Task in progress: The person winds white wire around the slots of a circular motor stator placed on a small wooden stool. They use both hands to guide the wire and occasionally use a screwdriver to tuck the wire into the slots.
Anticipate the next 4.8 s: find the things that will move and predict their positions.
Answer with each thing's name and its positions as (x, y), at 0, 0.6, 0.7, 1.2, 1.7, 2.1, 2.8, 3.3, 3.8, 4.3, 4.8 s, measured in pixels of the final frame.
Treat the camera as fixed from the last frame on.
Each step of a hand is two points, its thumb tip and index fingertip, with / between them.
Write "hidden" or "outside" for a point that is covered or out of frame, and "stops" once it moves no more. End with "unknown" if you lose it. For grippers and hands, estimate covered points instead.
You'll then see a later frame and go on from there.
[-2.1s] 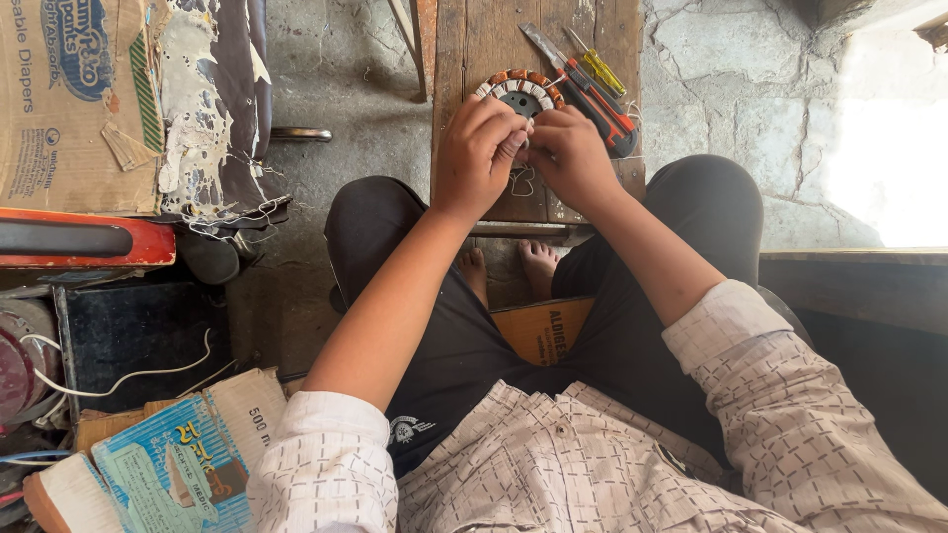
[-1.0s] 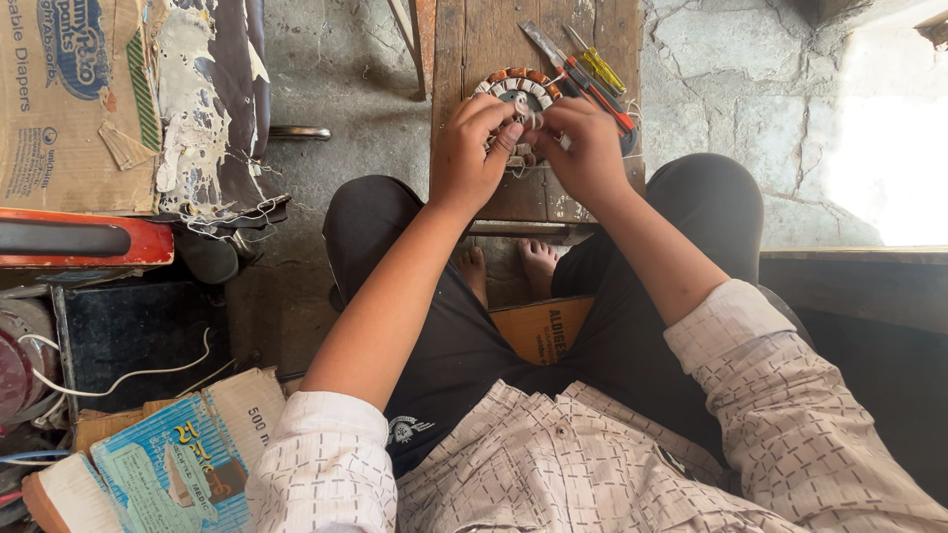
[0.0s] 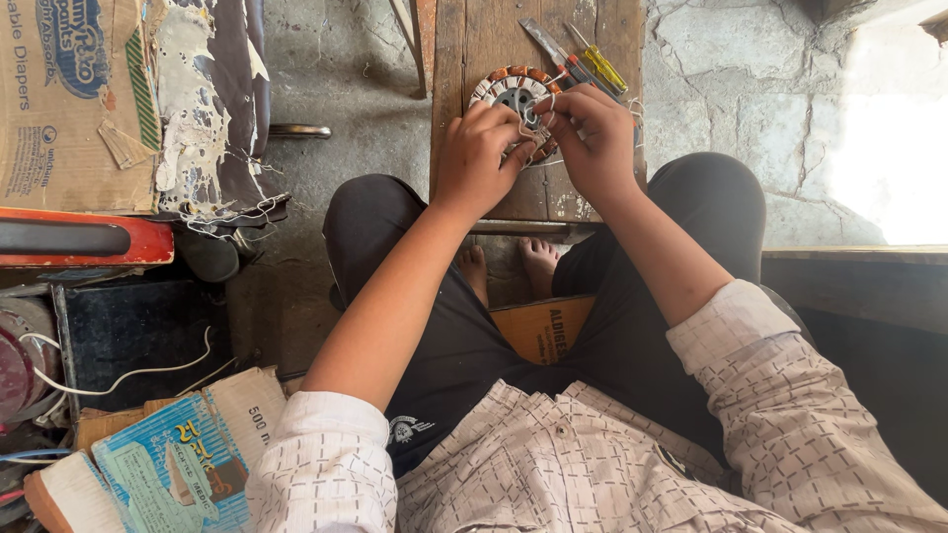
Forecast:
thin white wire: (533, 121) (547, 119) (548, 115) (529, 131) (530, 114) (526, 114) (532, 134) (535, 128) (438, 103) (416, 169) (460, 157)
left hand: (532, 143)/(522, 136) (525, 127)/(523, 116) (529, 135)/(527, 128) (526, 127)/(521, 111) (526, 126)/(514, 124) (523, 130)/(512, 114) (531, 127)/(518, 123) (520, 121)/(521, 115) (382, 81)/(389, 75) (165, 188)/(164, 194) (514, 124)/(509, 107)
right hand: (544, 117)/(543, 112) (531, 137)/(541, 124) (537, 129)/(541, 116) (526, 143)/(539, 139) (535, 127)/(545, 103) (537, 136)/(547, 130) (533, 150)/(534, 136) (547, 121)/(547, 106) (542, 120)/(542, 110) (537, 132)/(536, 120) (524, 152)/(529, 146)

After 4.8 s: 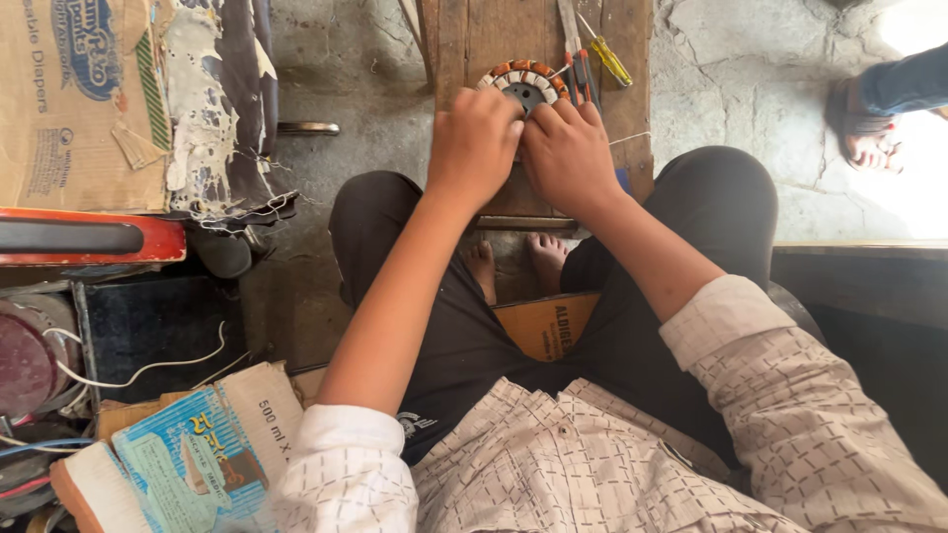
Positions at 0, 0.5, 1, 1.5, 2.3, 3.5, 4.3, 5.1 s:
thin white wire: (462, 154) (522, 137) (507, 134) (531, 133) (494, 119) (535, 109) (508, 124) (532, 109)
left hand: (514, 120)/(509, 103) (519, 145)/(516, 141) (501, 114)/(489, 115) (534, 149)/(528, 138) (478, 92)/(457, 73) (541, 143)/(527, 132) (511, 105)/(503, 108) (532, 134)/(517, 120)
right hand: (526, 148)/(531, 142) (534, 137)/(532, 129) (521, 144)/(527, 137) (530, 124)/(536, 117) (531, 128)/(537, 123) (542, 109)/(548, 103) (521, 144)/(527, 135) (538, 109)/(548, 103)

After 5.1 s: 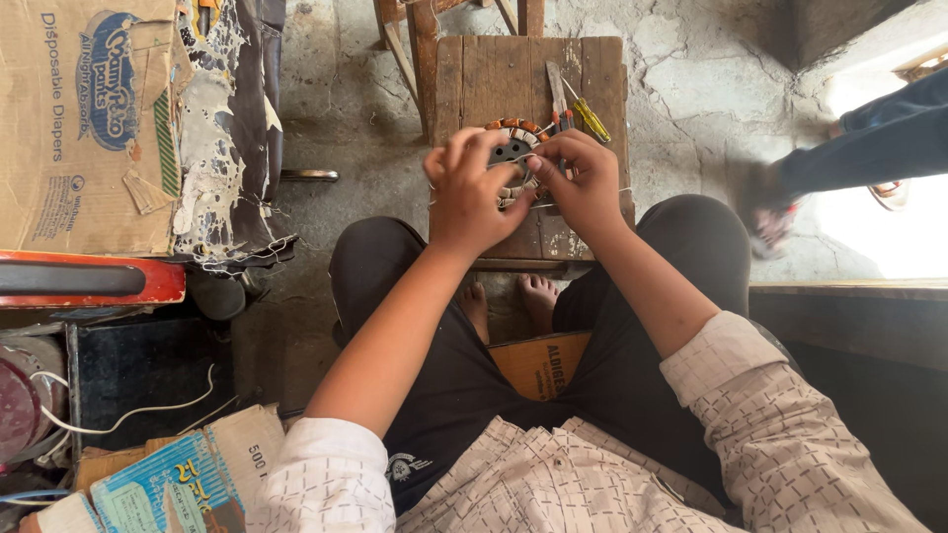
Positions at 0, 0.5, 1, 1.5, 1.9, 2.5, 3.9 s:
thin white wire: (523, 163) (507, 176) (488, 166) (517, 174) (503, 166) (507, 169) (515, 175)
left hand: (524, 186)/(509, 173) (513, 173)/(505, 170) (473, 146)/(464, 143) (523, 199)/(514, 187) (509, 174)/(500, 167) (508, 181)/(503, 169) (520, 185)/(513, 179)
right hand: (529, 163)/(538, 157) (518, 193)/(523, 174) (509, 190)/(514, 180) (524, 167)/(528, 160) (530, 177)/(528, 153) (520, 181)/(523, 174) (523, 178)/(527, 166)

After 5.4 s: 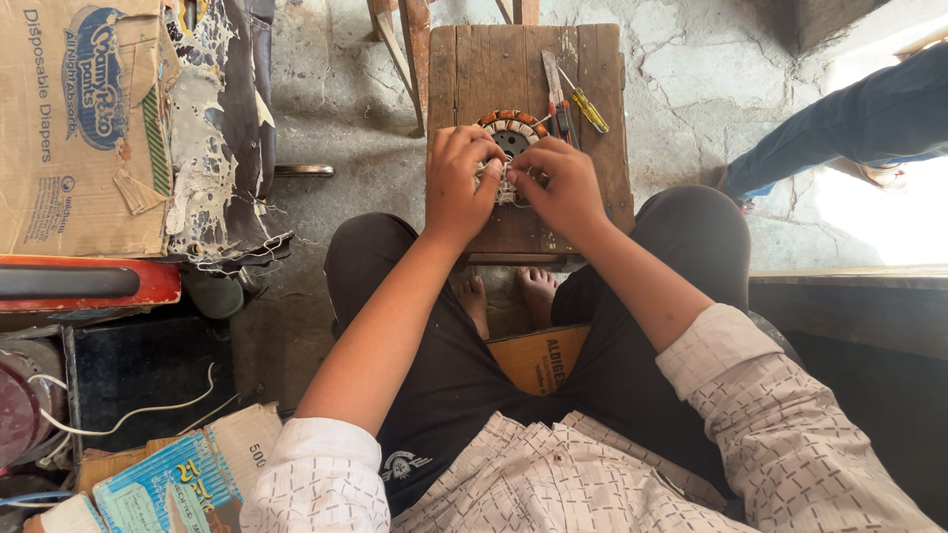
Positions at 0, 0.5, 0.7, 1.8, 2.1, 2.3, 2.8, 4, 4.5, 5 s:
thin white wire: (504, 172) (505, 160) (474, 151) (447, 156) (445, 153) (440, 150) (443, 152) (489, 179) (498, 184) (502, 186)
left hand: (500, 166)/(499, 160) (514, 169)/(505, 162) (454, 125)/(446, 130) (412, 132)/(406, 133) (498, 171)/(499, 166) (501, 178)/(504, 172) (506, 204)/(508, 191) (494, 156)/(491, 155) (500, 189)/(505, 183) (507, 186)/(506, 180)
right hand: (512, 177)/(517, 167) (520, 166)/(524, 147) (523, 170)/(526, 151) (513, 202)/(514, 197) (512, 198)/(519, 190) (528, 225)/(524, 219) (533, 195)/(532, 184) (510, 205)/(524, 197) (519, 188)/(519, 183) (525, 186)/(521, 178)

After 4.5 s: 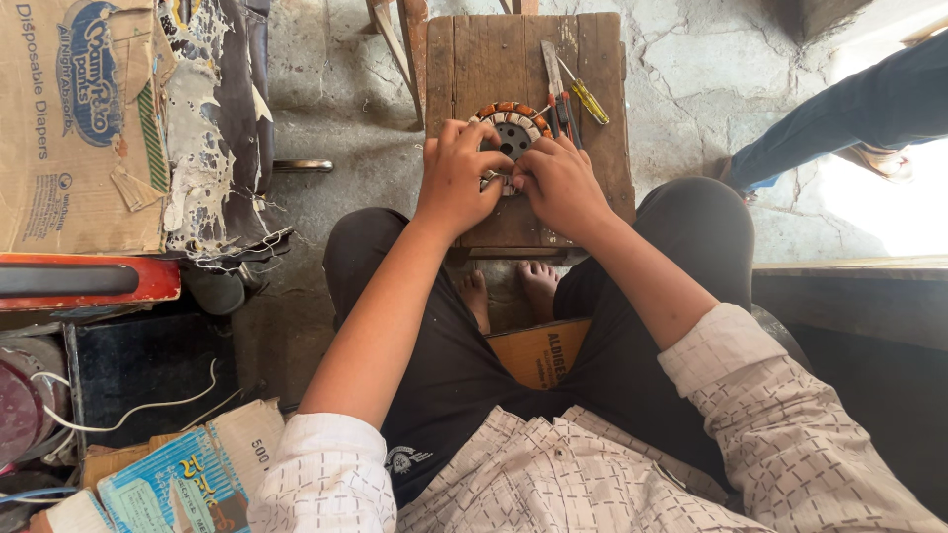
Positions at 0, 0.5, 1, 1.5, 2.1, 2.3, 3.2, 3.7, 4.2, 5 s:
thin white wire: (498, 176) (501, 179) (426, 160) (512, 169) (505, 178) (508, 160) (514, 163) (506, 179) (512, 165) (510, 177)
left hand: (500, 181)/(505, 175) (506, 178)/(506, 172) (514, 181)/(514, 178) (509, 180)/(507, 167) (513, 168)/(512, 163) (514, 171)/(511, 149) (509, 173)/(508, 168) (509, 159)/(502, 164) (509, 166)/(505, 164) (508, 172)/(508, 165)
right hand: (519, 180)/(519, 176) (525, 179)/(520, 170) (515, 192)/(512, 177) (519, 165)/(519, 155) (514, 192)/(507, 176) (517, 165)/(519, 150) (519, 158)/(523, 146) (511, 192)/(511, 175) (520, 157)/(522, 140) (518, 157)/(518, 139)

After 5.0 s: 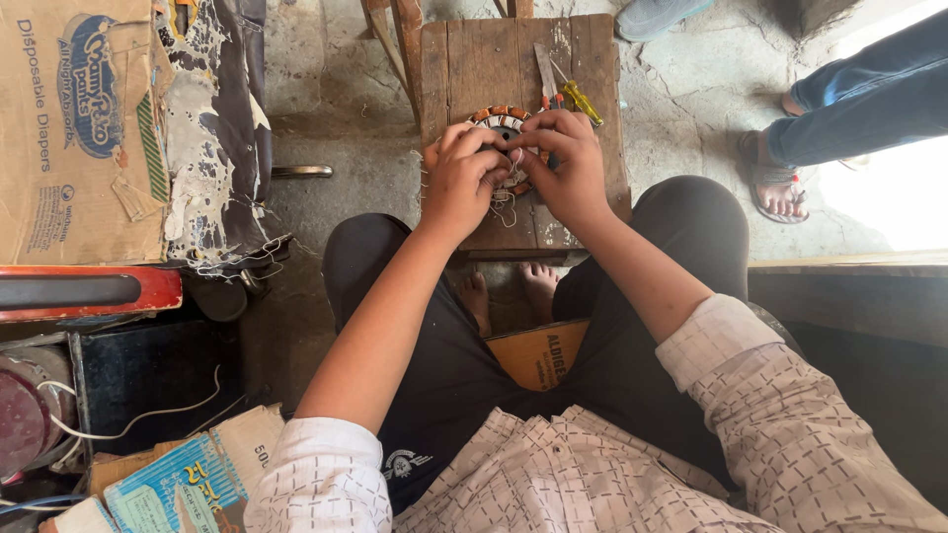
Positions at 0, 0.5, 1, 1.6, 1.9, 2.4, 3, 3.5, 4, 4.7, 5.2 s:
thin white wire: (508, 178) (495, 169) (512, 159) (515, 147) (530, 137) (515, 148) (506, 165) (511, 152) (514, 159) (503, 153) (511, 152)
left hand: (505, 172)/(505, 166) (496, 150)/(495, 152) (507, 169)/(501, 161) (507, 170)/(507, 159) (504, 163)/(502, 158) (490, 150)/(489, 145) (505, 164)/(506, 147) (506, 163)/(503, 158) (516, 170)/(507, 157) (507, 156)/(497, 138) (506, 160)/(498, 155)
right hand: (515, 158)/(515, 140) (505, 187)/(502, 174) (516, 169)/(514, 144) (520, 150)/(525, 137) (562, 122)/(569, 114) (561, 148)/(568, 151) (513, 176)/(519, 173) (514, 163)/(527, 158) (524, 149)/(535, 146) (519, 165)/(522, 156) (522, 155)/(533, 151)

